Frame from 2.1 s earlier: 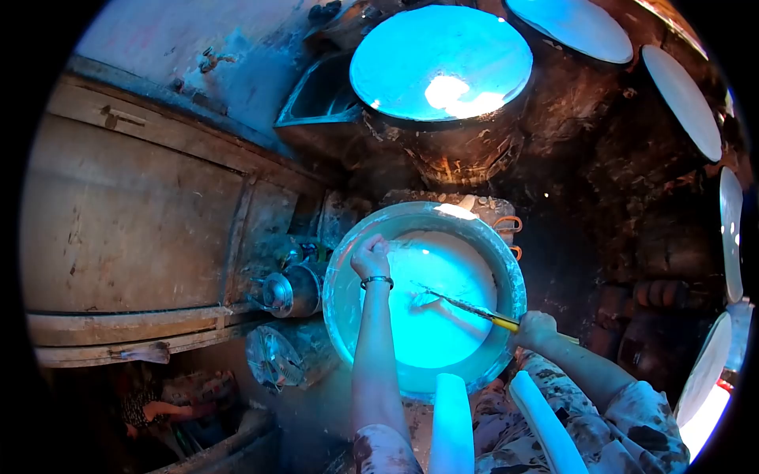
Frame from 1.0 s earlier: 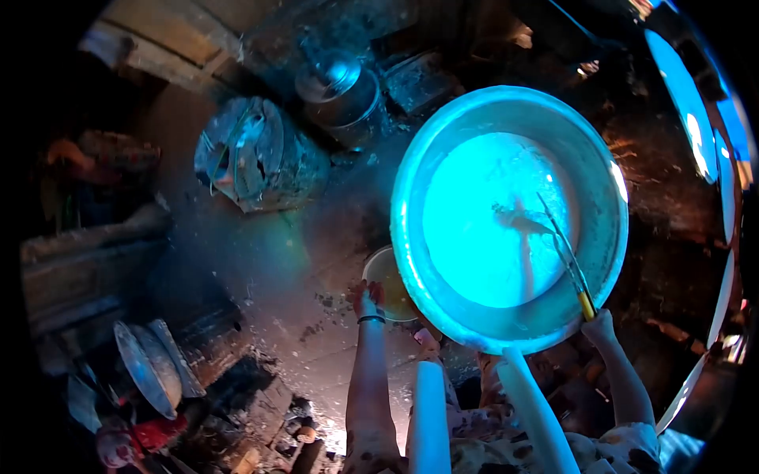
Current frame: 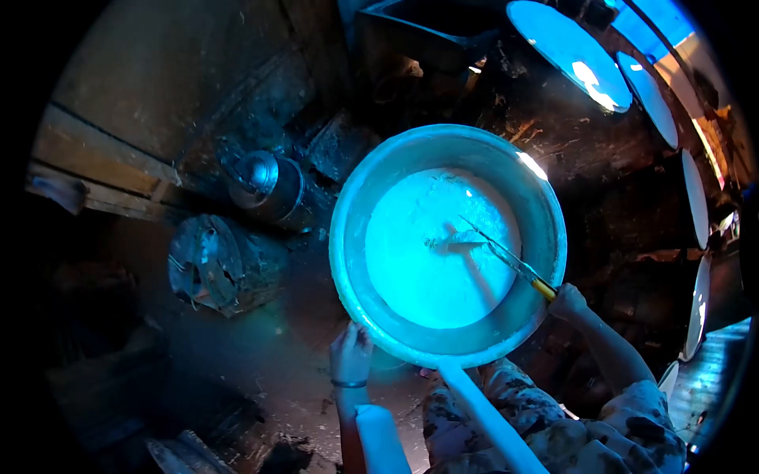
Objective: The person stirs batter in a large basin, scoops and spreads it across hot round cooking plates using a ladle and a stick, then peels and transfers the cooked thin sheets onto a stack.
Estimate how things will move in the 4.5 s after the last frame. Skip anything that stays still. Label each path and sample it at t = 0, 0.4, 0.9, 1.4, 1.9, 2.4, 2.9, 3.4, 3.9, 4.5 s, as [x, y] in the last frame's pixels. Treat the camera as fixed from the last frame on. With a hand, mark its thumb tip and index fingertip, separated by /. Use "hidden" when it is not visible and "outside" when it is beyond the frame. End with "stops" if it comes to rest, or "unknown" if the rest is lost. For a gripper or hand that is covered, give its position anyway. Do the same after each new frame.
metal ladle with yellow handle: [498, 255] [506, 257] [519, 258] [523, 280] [535, 280] [510, 280] [449, 333] [451, 339] [390, 413] [390, 342]
long flat wooden spreading stick: [512, 257] [523, 264] [532, 269] [544, 306] [544, 284] [574, 301] [537, 304] [537, 295] [518, 277] [535, 269]
left hand: [350, 325]/[360, 323] [430, 241]/[424, 239] [466, 226]/[458, 223] [516, 241]/[511, 233] [502, 287]/[496, 278] [531, 308]/[539, 307] [455, 387]/[431, 378] [476, 376]/[474, 371] [425, 419]/[429, 419] [404, 340]/[408, 341]
right hand: [553, 302]/[556, 300] [549, 305]/[555, 300] [553, 315]/[557, 304] [548, 324]/[548, 321] [555, 330]/[551, 324] [579, 356]/[571, 334] [555, 350]/[544, 349] [560, 330]/[551, 336] [557, 306]/[560, 316] [557, 293]/[563, 303]

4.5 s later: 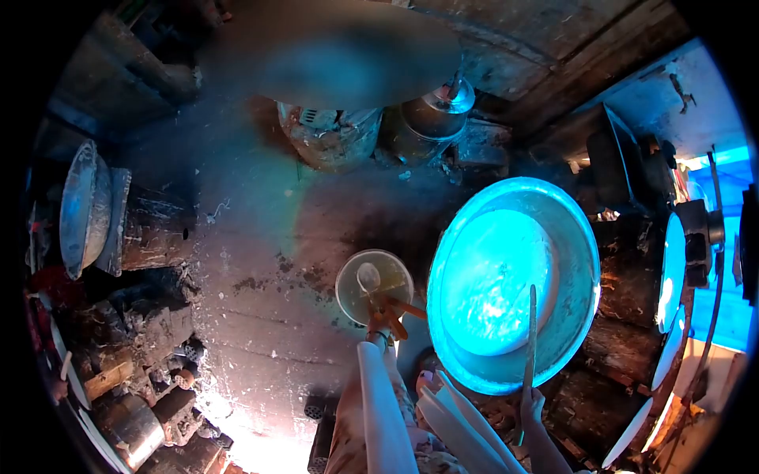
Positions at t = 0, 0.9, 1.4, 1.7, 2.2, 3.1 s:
metal ladle with yellow handle: [375, 299] [414, 331] [527, 356] [520, 310] [516, 338] [500, 359]
long flat wooden spreading stick: [530, 358] [530, 367] [570, 360] [577, 355] [578, 360] [575, 355]
left hand: [387, 309]/[386, 313] [414, 394]/[426, 383] [519, 370]/[529, 370] [522, 309]/[528, 311] [513, 344]/[527, 338] [494, 390]/[505, 383]
right hand: [528, 387]/[523, 397] [533, 386]/[526, 391] [571, 395]/[564, 404] [576, 394]/[570, 403] [581, 391]/[577, 402] [582, 387]/[579, 399]

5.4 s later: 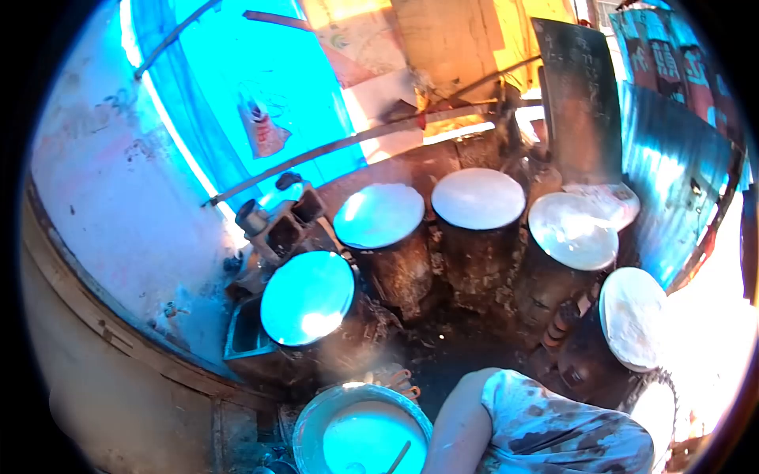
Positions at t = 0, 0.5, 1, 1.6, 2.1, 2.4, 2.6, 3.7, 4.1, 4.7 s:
metal ladle with yellow handle: hidden hidden outside [364, 465] [371, 463] [372, 468] [365, 467] hidden hidden hidden
long flat wooden spreading stick: hidden hidden [394, 472] [398, 457] [400, 442] [400, 451] [392, 463] hidden hidden hidden
thin round cooked sheet: [307, 297] [307, 297] [307, 297] [307, 299] [283, 284] [296, 252] [324, 255] [681, 360] [635, 436] [649, 429]

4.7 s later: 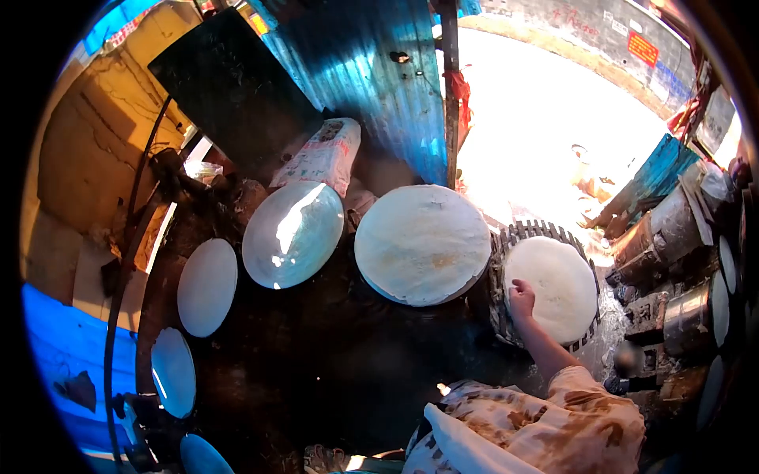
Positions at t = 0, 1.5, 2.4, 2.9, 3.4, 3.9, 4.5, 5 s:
metal ladle with yellow handle: hidden outside outside outside [257, 276] [295, 214] [273, 207] [261, 218]
long flat wooden spreading stick: hidden outside outside [293, 466] [298, 267] [336, 248] [302, 241] [304, 245]
left hand: [348, 451]/[357, 448] outside outside outside [268, 315]/[270, 302] [292, 250]/[289, 230] [268, 238]/[269, 223] [262, 251]/[259, 236]
right hand: [512, 289]/[513, 283] outside outside [328, 456]/[309, 458] [336, 320]/[334, 307] [338, 271]/[342, 266] [299, 253]/[303, 251] [300, 248]/[303, 247]

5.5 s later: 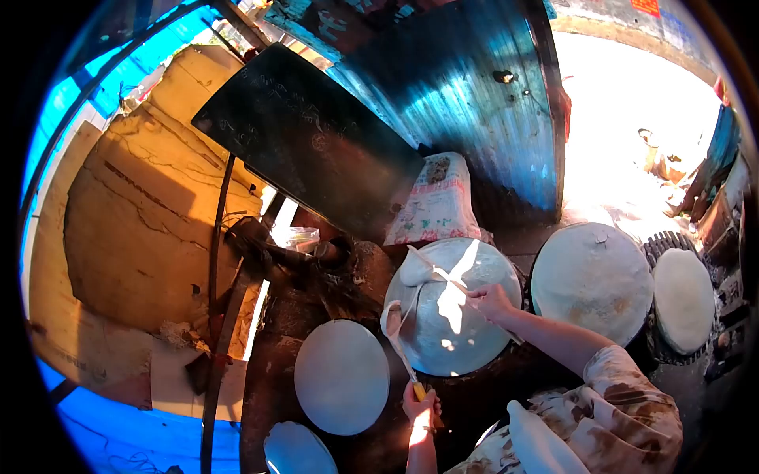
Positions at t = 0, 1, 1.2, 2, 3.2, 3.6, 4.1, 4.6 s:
metal ladle with yellow handle: [403, 358] [354, 411] [354, 403] [356, 415] [397, 469] outside outside [412, 467]
long flat wooden spreading stick: [463, 288] [462, 298] [435, 297] [431, 320] [437, 377] [507, 386] [526, 355] [528, 316]
left hand: [435, 391]/[416, 379] [406, 441]/[395, 428] [408, 436]/[396, 427] [407, 446]/[394, 435] outside outside outside outside
right hand: [466, 310]/[466, 309] [501, 288]/[499, 291] [467, 291]/[467, 290] [469, 299]/[464, 299] [458, 396]/[451, 390] [513, 402]/[514, 404] [537, 372]/[530, 361] [523, 323]/[522, 310]

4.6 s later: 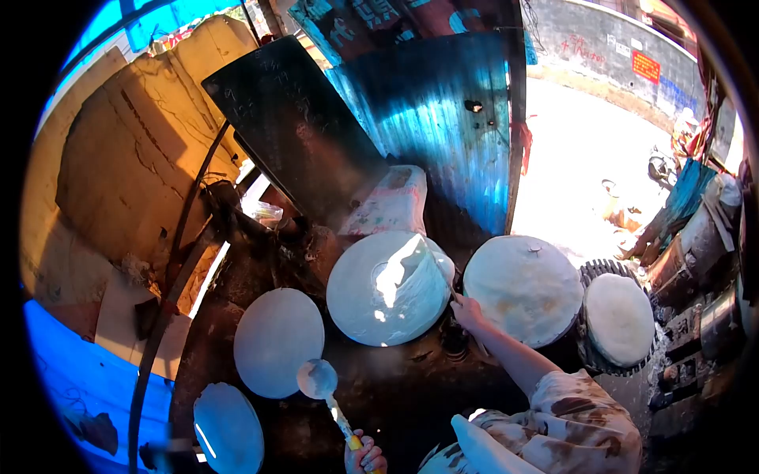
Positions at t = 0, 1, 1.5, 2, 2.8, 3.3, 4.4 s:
metal ladle with yellow handle: [336, 414] [352, 406] [348, 407] [365, 305] [369, 331] [336, 357] [398, 257]
long flat wooden spreading stick: [457, 300] [444, 302] [431, 300] [421, 316] [398, 323] [403, 312] [449, 284]
left hand: [361, 444]/[361, 430] [366, 433]/[370, 422] [375, 446]/[371, 431] [388, 334]/[381, 325] [387, 341]/[388, 340] [344, 379]/[346, 371] [413, 278]/[408, 274]
right hand: [452, 304]/[452, 295] [438, 309]/[435, 308] [443, 310]/[442, 310] [458, 332]/[454, 331] [409, 332]/[405, 334] [432, 319]/[422, 312] [449, 277]/[444, 273]

